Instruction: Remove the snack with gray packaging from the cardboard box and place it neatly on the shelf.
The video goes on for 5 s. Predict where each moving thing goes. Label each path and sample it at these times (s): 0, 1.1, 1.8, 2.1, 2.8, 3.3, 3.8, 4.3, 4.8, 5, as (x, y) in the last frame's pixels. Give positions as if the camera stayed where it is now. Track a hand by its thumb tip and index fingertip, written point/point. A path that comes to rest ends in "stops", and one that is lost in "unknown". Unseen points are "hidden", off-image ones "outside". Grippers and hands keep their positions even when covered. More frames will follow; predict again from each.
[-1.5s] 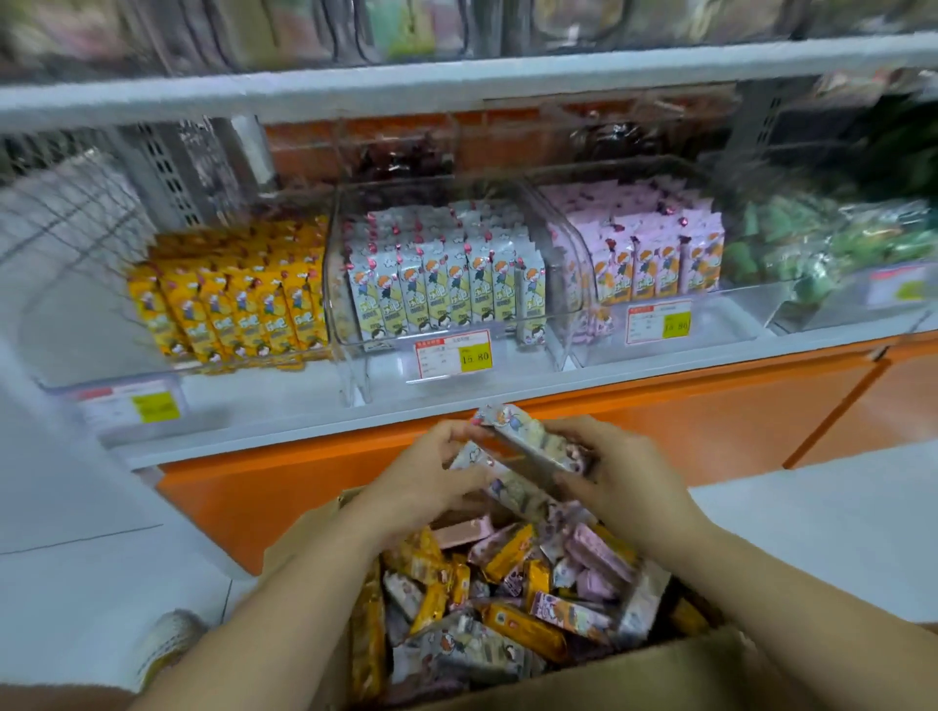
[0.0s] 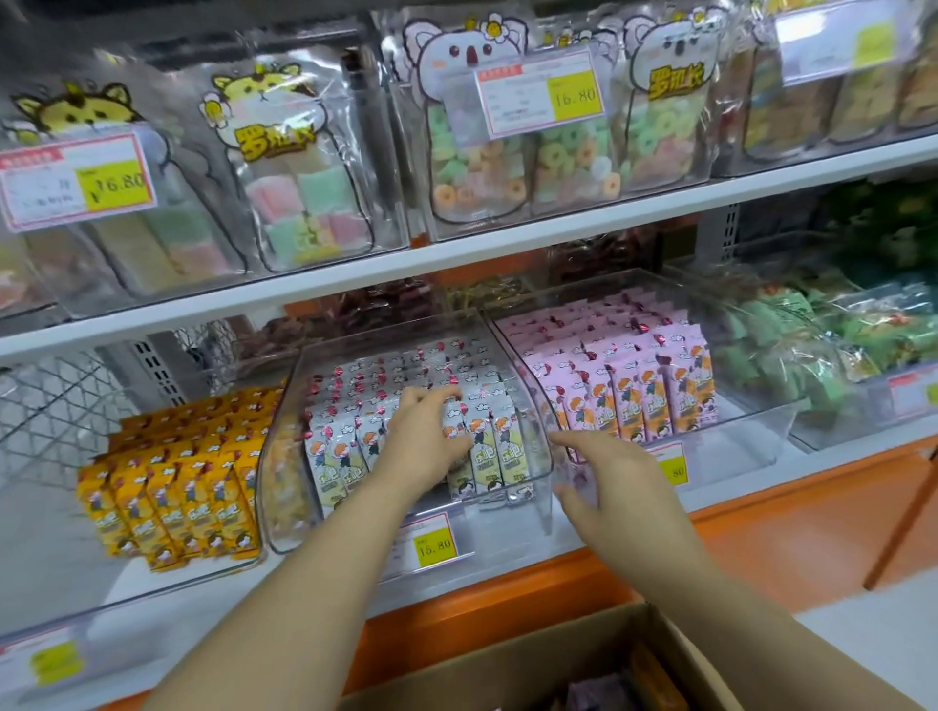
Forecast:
gray snack pack: (456, 447) (483, 449) stops
gray snack pack: (482, 447) (511, 443) stops
gray snack pack: outside outside outside outside outside (359, 710) (373, 466) (406, 464) (401, 466) (396, 467)
gray snack pack: outside outside outside outside outside (405, 702) (406, 454) (429, 461) stops
left hand: (472, 432)/(461, 386) outside outside outside outside (407, 659)/(397, 583) (391, 436)/(378, 391) (421, 443)/(410, 406) (403, 453)/(400, 407) (382, 564)/(403, 536)
right hand: (553, 474)/(542, 418) outside/(582, 710) outside outside outside (400, 653)/(414, 630) (530, 512)/(527, 439) (531, 502)/(529, 435) (548, 517)/(533, 472) (538, 619)/(519, 587)

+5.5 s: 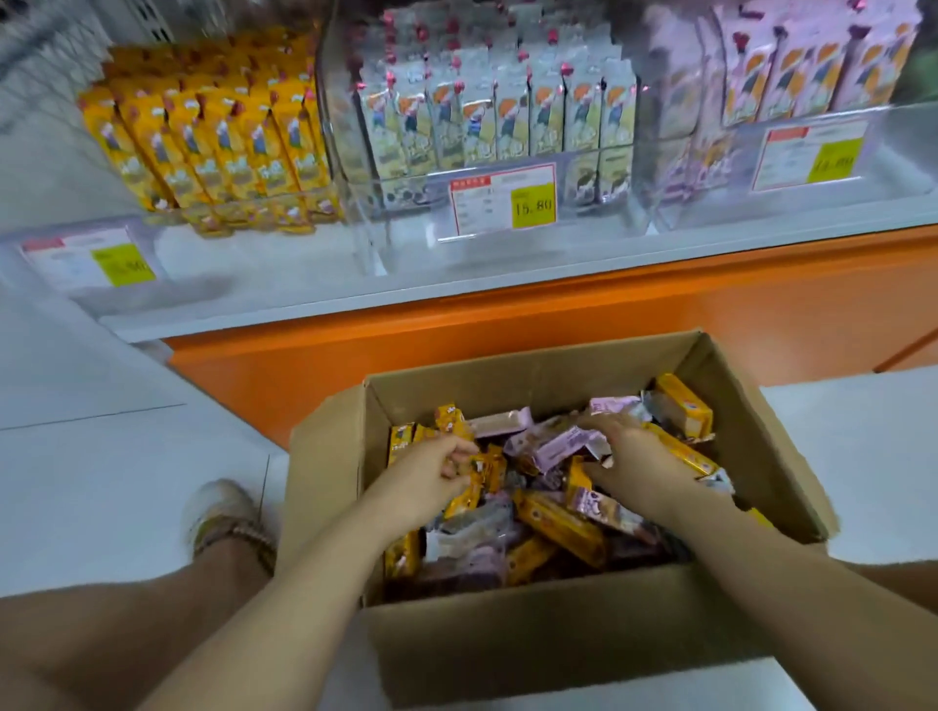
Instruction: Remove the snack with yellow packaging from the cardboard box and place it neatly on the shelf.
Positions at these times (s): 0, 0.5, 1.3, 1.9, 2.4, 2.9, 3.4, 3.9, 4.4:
yellow snack pack: (469, 466) (470, 461) (468, 467) (483, 399) (474, 251) (380, 134) outside (5, 91) (79, 167)
yellow snack pack: (545, 435) (551, 433) (541, 434) (533, 399) (604, 232) (446, 80) outside (41, 100) (109, 165)
left hand: (470, 474)/(482, 447) (462, 459)/(462, 423) (462, 454)/(458, 426) (475, 411)/(475, 386) (448, 280)/(469, 217) (395, 85)/outside (209, 5)/outside outside outside
right hand: (584, 457)/(574, 412) (576, 440)/(567, 417) (545, 446)/(556, 412) (535, 383)/(535, 336) (613, 193)/(609, 113) (445, 48)/outside outside (2, 70)/outside (66, 147)/(51, 97)

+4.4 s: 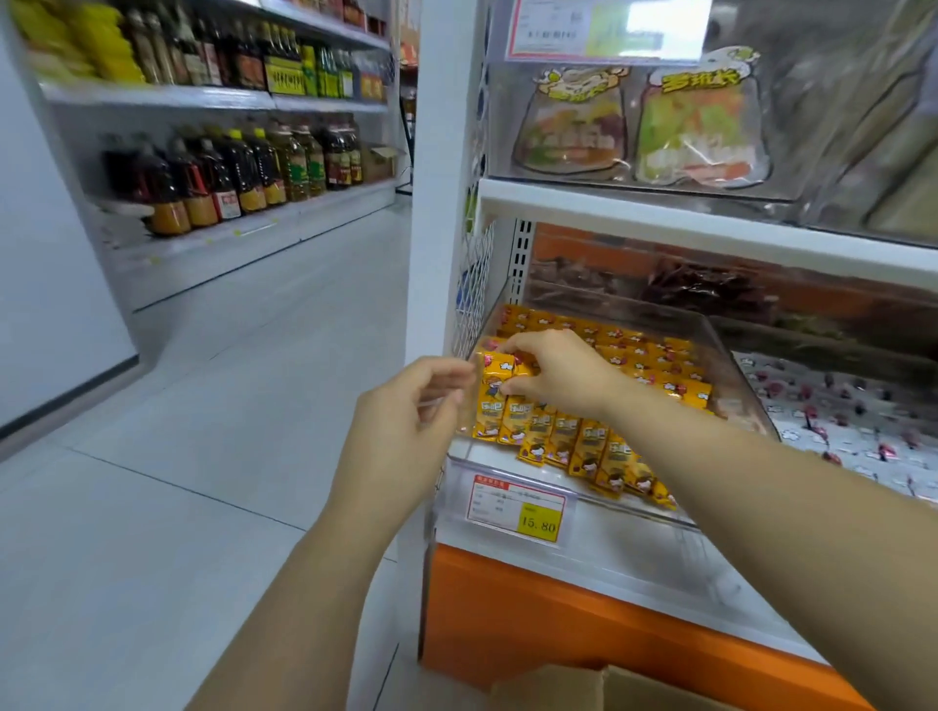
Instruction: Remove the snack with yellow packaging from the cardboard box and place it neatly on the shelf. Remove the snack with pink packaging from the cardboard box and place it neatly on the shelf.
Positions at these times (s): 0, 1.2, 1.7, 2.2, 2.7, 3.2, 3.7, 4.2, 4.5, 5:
yellow snack pack: (491, 399) (536, 436) hidden hidden hidden hidden hidden hidden hidden hidden
yellow snack pack: (516, 408) (561, 440) hidden hidden hidden hidden hidden hidden hidden hidden
left hand: (459, 389)/(484, 368) outside outside outside outside outside outside outside outside outside
right hand: (496, 386)/(493, 345) outside outside outside outside outside outside outside outside outside

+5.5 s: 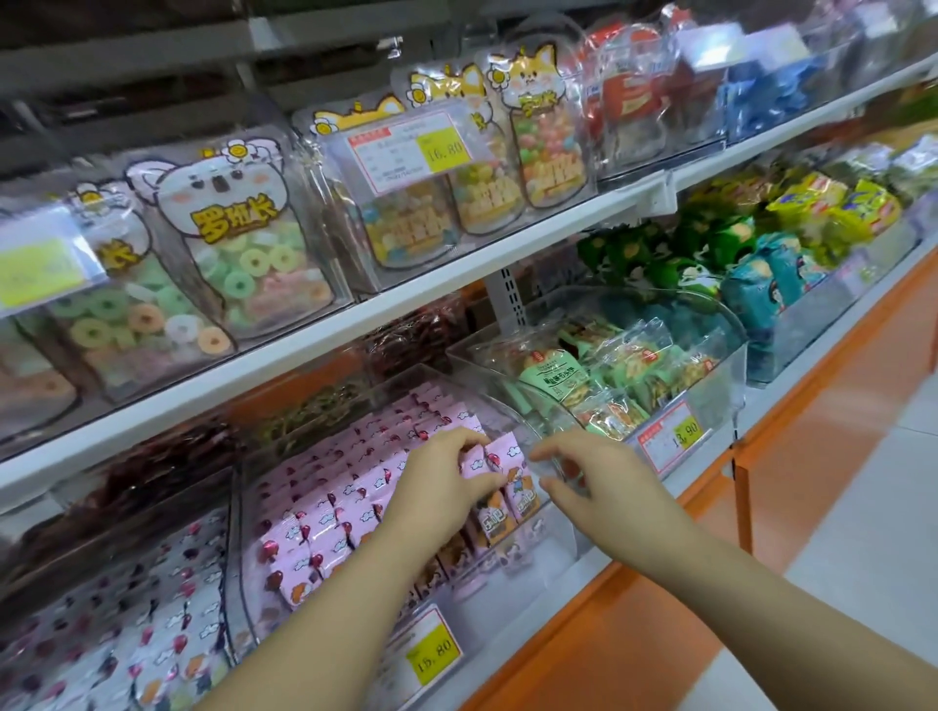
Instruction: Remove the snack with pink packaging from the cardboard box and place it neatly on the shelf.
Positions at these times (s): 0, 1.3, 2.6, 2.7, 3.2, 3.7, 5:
pink snack pack: (488, 501) (483, 505) (468, 517) (470, 518) (464, 522) (468, 521) (459, 518)
pink snack pack: (516, 478) (507, 482) (494, 488) (493, 490) (491, 491) (491, 495) (485, 496)
left hand: (505, 465)/(489, 433) (518, 461)/(496, 440) (466, 508)/(464, 455) (472, 512)/(463, 457) (468, 536)/(465, 467) (468, 547)/(448, 462) (460, 497)/(443, 418)
right hand: (534, 465)/(519, 443) (528, 473)/(511, 451) (480, 471)/(452, 439) (479, 475)/(450, 438) (476, 478)/(449, 443) (482, 475)/(455, 445) (499, 458)/(481, 451)

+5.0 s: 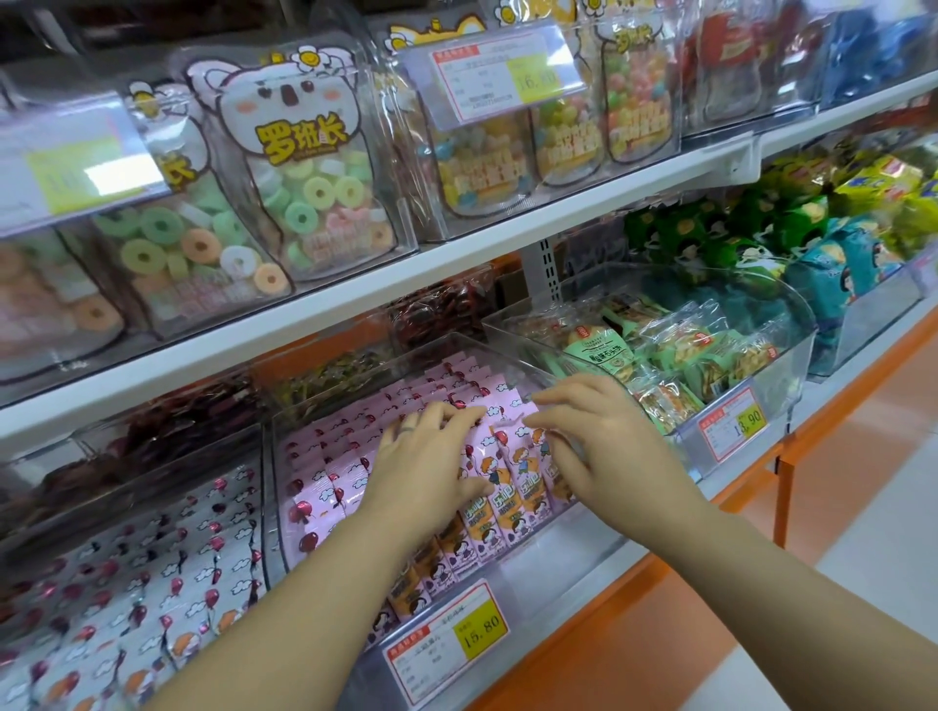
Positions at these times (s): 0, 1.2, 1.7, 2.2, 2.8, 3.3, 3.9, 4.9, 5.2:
pink snack pack: (500, 493) (516, 466) (516, 466) hidden hidden hidden hidden hidden hidden
pink snack pack: (528, 472) (543, 457) (543, 457) hidden hidden hidden hidden hidden hidden
pink snack pack: hidden outside outside outside outside outside outside (488, 608) (469, 474)
pink snack pack: hidden outside outside outside outside outside outside (549, 613) (523, 456)
left hand: (501, 471)/(486, 388) outside outside outside outside outside outside (522, 594)/(516, 484) (511, 448)/(497, 390)
right hand: (549, 432)/(528, 425) outside outside outside outside outside outside (512, 582)/(530, 521) (529, 443)/(515, 389)

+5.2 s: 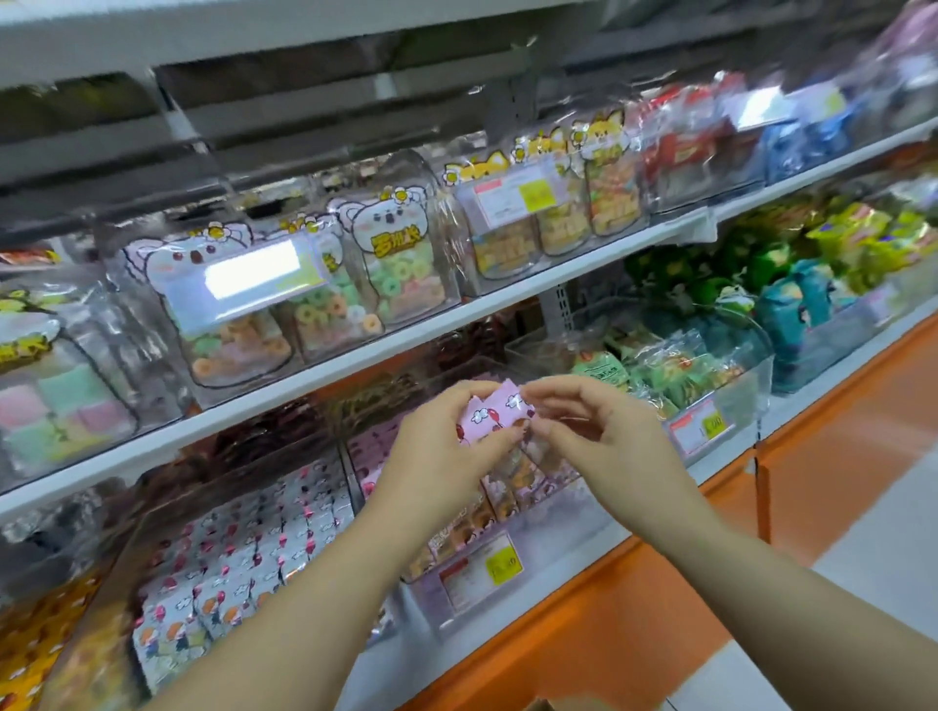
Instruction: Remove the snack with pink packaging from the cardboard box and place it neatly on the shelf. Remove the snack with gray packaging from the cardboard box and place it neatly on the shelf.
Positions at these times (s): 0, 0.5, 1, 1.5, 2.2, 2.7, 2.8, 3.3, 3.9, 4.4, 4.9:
pink snack pack: (494, 447) (549, 463) (552, 464) (547, 466) stops
pink snack pack: (528, 432) (570, 455) (570, 456) (568, 454) (564, 460) stops
left hand: (520, 427)/(512, 392) (565, 440)/(551, 414) (565, 448)/(551, 416) (554, 440)/(547, 405) outside outside outside outside outside outside outside
right hand: (531, 423)/(521, 388) (593, 446)/(577, 416) (596, 447)/(581, 417) (594, 450)/(581, 418) outside outside outside outside outside outside outside

